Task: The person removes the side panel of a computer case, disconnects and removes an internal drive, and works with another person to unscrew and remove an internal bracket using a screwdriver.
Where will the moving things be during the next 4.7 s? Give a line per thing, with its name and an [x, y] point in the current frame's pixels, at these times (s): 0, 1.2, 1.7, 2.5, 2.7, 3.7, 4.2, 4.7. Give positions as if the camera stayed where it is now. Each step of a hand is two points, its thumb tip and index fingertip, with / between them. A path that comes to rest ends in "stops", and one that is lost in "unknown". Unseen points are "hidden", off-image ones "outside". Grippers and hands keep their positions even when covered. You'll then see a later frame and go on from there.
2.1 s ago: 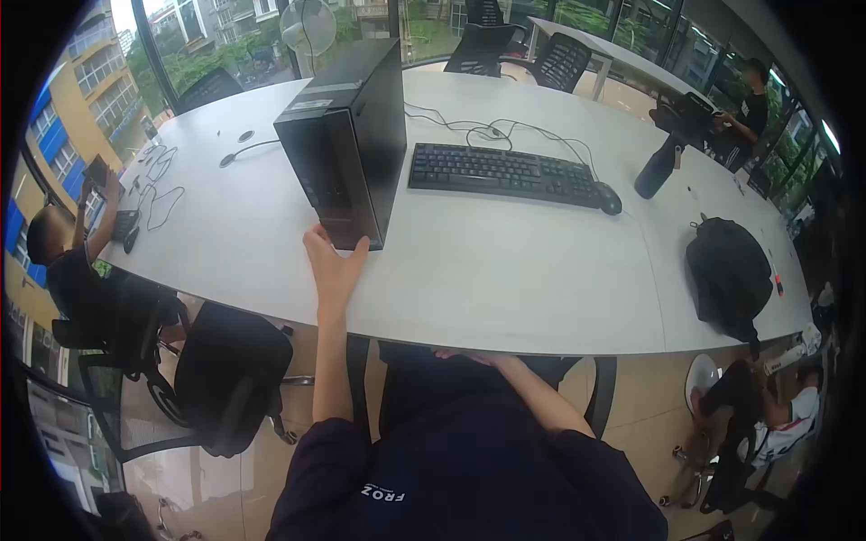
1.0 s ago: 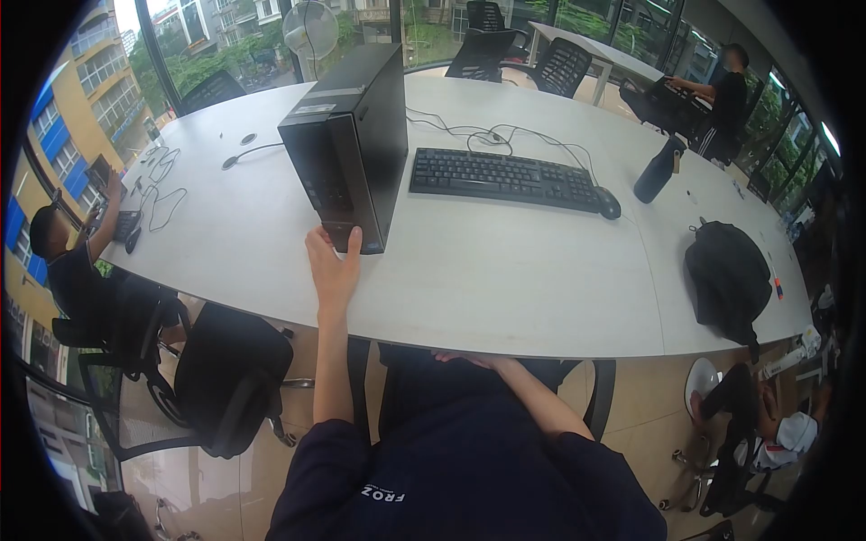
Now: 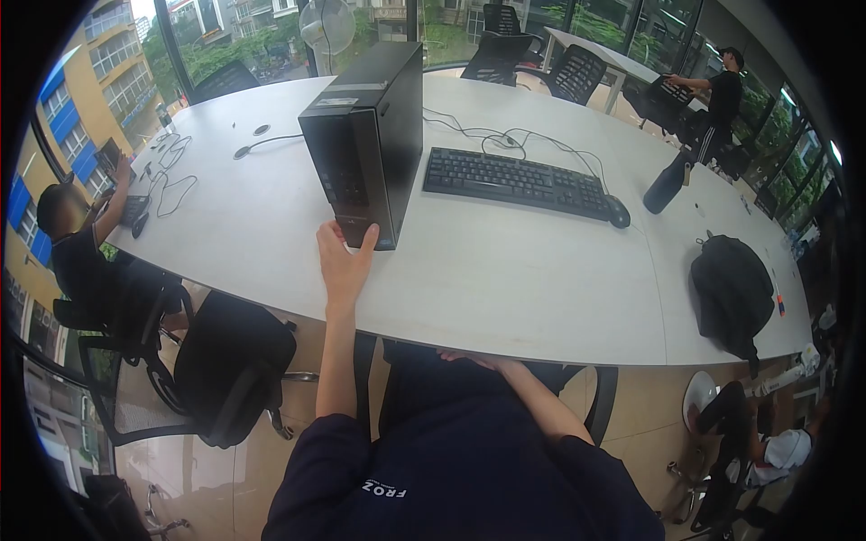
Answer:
black desktop computer case: [371, 145] [371, 145] [371, 145] [370, 132] [370, 132] [403, 144] [433, 174] [453, 178]
left hand: [372, 227]/[345, 226] [369, 223]/[341, 227] [378, 235]/[345, 222] [379, 239]/[344, 229] [378, 237]/[344, 230] [418, 253]/[388, 246] [357, 160]/[356, 161] [371, 179]/[363, 179]
right hand: [472, 317]/[444, 328] [472, 318]/[443, 328] [411, 391]/[400, 387] [321, 173]/[350, 99] [325, 175]/[352, 102] [380, 193]/[427, 114] [468, 235]/[532, 141] [526, 244]/[585, 148]

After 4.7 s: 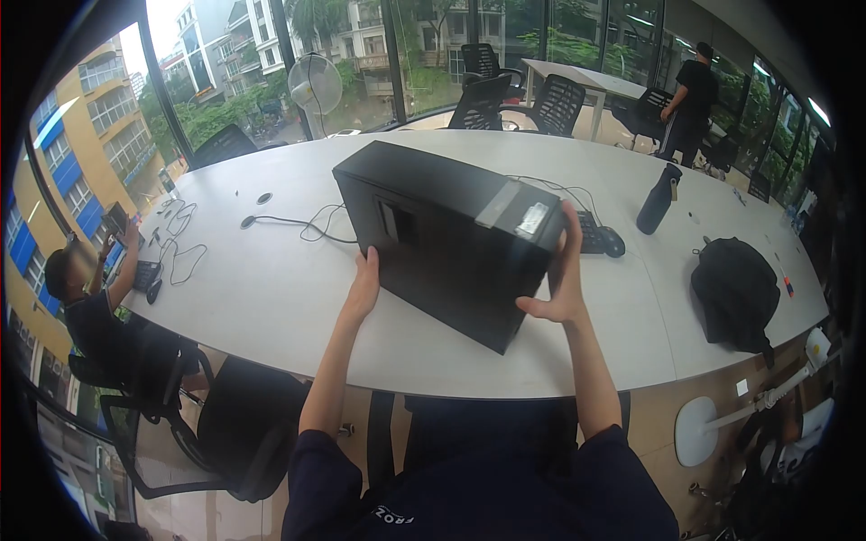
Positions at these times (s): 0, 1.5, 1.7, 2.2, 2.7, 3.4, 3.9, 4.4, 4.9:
black desktop computer case: [449, 241] [542, 242] stops
thick black power cable: [311, 226] [323, 271] [325, 273] [327, 274] [322, 272] [321, 273] [324, 268] stops
left hand: [374, 249]/[367, 247] [424, 292]/[427, 283] [428, 295]/[433, 293] [424, 283]/[422, 296] [422, 283]/[421, 297] [421, 283]/[423, 293] [423, 280]/[422, 295] stops
right hand: [519, 301]/[565, 200] [655, 246]/[631, 228] stops

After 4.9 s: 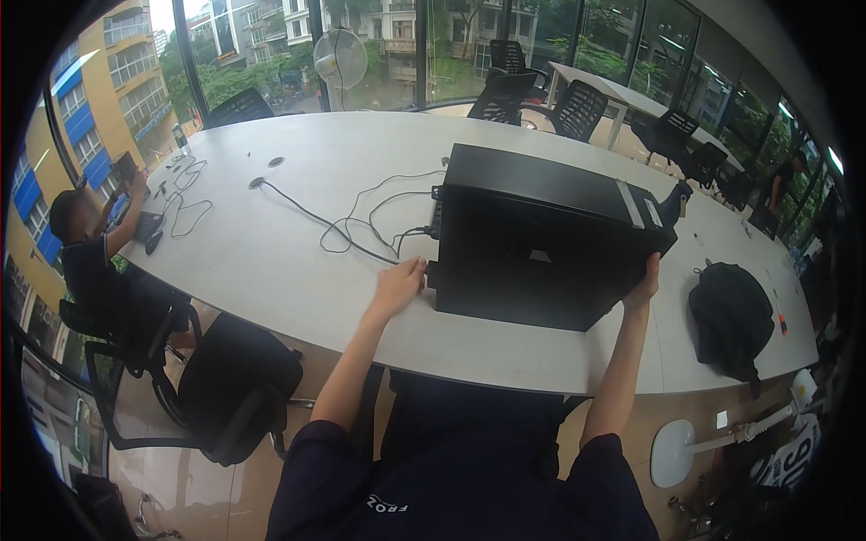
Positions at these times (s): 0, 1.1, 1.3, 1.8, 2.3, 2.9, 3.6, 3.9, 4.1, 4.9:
left hand: [421, 258]/[423, 277] [420, 259]/[424, 276] [420, 259]/[423, 275] [418, 258]/[416, 275] [418, 259]/[419, 272] [391, 260]/[392, 270] [414, 241]/[409, 239] [435, 215]/[424, 214] [439, 225]/[435, 225] [439, 224]/[417, 216]

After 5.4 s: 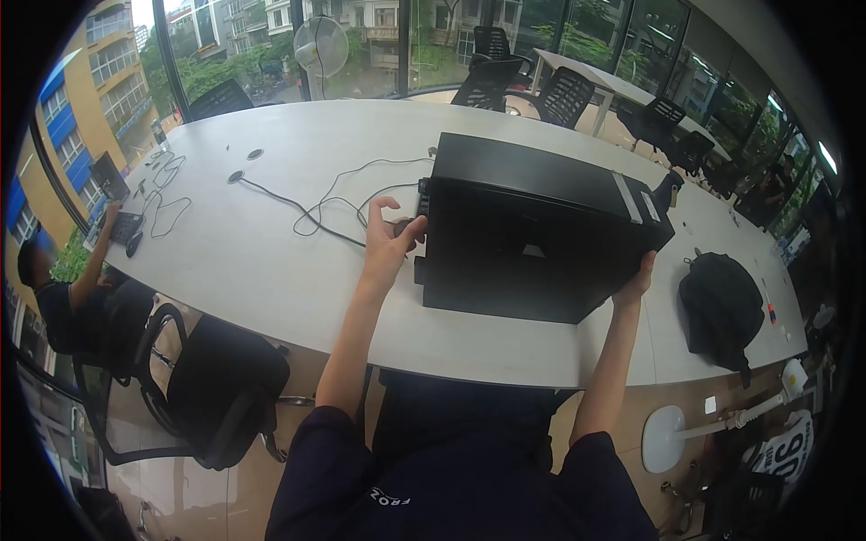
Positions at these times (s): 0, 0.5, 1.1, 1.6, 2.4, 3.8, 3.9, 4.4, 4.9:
thin black USB cable: [360, 212] [358, 211] [352, 209] [345, 218] [333, 243] stops
thin black USB cable: hidden hidden hidden [383, 230] [383, 230] [350, 202] stops
left hand: [423, 218]/[398, 209] [424, 218]/[400, 204] [423, 217]/[404, 209] [392, 240]/[391, 227] [405, 236]/[401, 207] [424, 228]/[425, 219] stops

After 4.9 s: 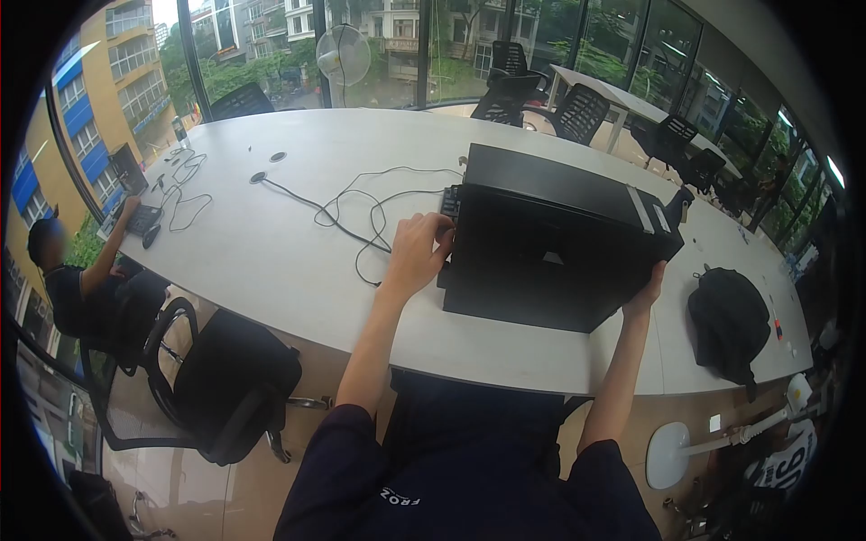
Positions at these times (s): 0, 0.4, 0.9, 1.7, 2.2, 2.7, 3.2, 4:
black desktop computer case: [558, 237] [558, 237] [558, 237] [557, 237] [555, 236] [558, 238] [556, 237] [528, 229]
thin black USB cable: [380, 206] [381, 206] [382, 206] [379, 208] [359, 261] stops
left hand: [450, 234]/[449, 228] [448, 233]/[449, 228] [447, 232]/[451, 228] [384, 236]/[383, 235] [413, 235]/[411, 216] [488, 288]/[450, 236] [485, 289]/[449, 235] [457, 277]/[420, 228]

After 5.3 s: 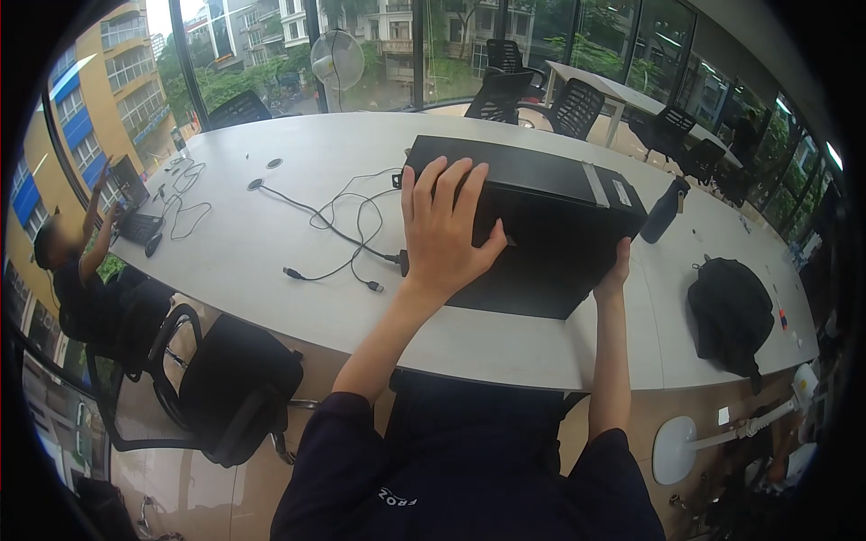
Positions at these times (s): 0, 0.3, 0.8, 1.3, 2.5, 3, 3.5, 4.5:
black desktop computer case: [514, 225] [513, 225] [512, 225] [510, 225] [498, 222] stops
black case side panel: [509, 250] [509, 250] [509, 250] [509, 250] [509, 250] [498, 240] [497, 242] [485, 305]
left hand: [492, 224]/[485, 171] [492, 237]/[503, 194] [445, 192]/[422, 135] [444, 193]/[424, 147] [465, 215]/[485, 177] [463, 218]/[484, 176] [464, 215]/[485, 173] [352, 284]/[318, 255]
right hand: [628, 238]/[601, 217] [616, 240]/[606, 213] [612, 241]/[604, 213] [613, 242]/[606, 212] [588, 243]/[589, 218] [587, 244]/[587, 220] [587, 246]/[588, 220] [565, 326]/[562, 318]

